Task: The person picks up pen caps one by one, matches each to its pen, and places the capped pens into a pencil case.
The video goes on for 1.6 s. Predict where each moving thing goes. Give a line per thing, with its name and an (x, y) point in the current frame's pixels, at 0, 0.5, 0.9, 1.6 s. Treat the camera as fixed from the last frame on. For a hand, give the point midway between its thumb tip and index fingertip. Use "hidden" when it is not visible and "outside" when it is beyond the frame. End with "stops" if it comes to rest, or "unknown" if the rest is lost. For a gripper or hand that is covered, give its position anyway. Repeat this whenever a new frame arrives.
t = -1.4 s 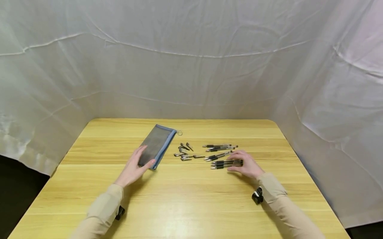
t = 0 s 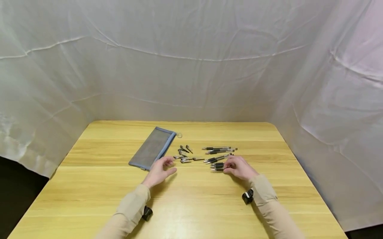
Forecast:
left hand: (177, 165) (184, 162) stops

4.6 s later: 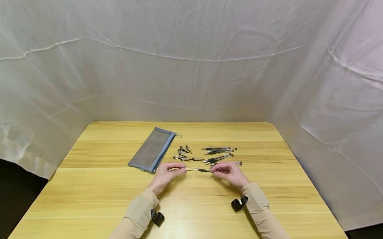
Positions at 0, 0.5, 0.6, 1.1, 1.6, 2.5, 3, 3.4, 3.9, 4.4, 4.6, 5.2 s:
clear pen with black grip: (212, 172) (211, 173) (211, 173) (208, 175) (206, 176) (204, 175) (201, 179) (200, 180) stops
clear pen cap with black clip: (189, 170) (190, 170) (191, 171) (191, 173) (190, 175) (188, 175) (186, 178) (185, 180) stops
left hand: (187, 169) (188, 170) (188, 170) (190, 173) (189, 175) (187, 175) (184, 178) (184, 181) stops
right hand: (214, 173) (213, 174) (213, 174) (210, 175) (208, 175) (208, 175) (214, 181) stops

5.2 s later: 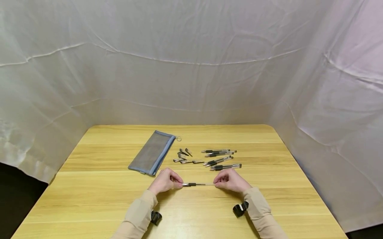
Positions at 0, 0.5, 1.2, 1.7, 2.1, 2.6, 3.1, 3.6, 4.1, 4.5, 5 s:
left hand: (184, 185) (184, 185) (184, 185) (179, 175) (178, 173) (178, 174) (178, 175) (179, 175) (179, 176) (179, 175) (183, 172)
right hand: (216, 185) (216, 185) (216, 184) (230, 171) (235, 168) (234, 168) (233, 168) (233, 169) (233, 170) (228, 170) (225, 170)

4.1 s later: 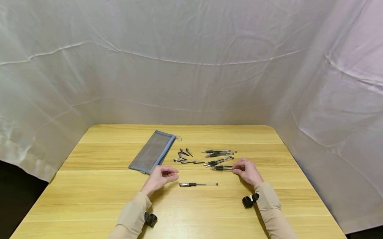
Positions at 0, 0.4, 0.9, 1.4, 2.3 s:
left hand: (179, 175) (179, 175) (184, 172) (194, 163) (198, 162)
right hand: (233, 171) (229, 171) (225, 171) (227, 169) (229, 169)

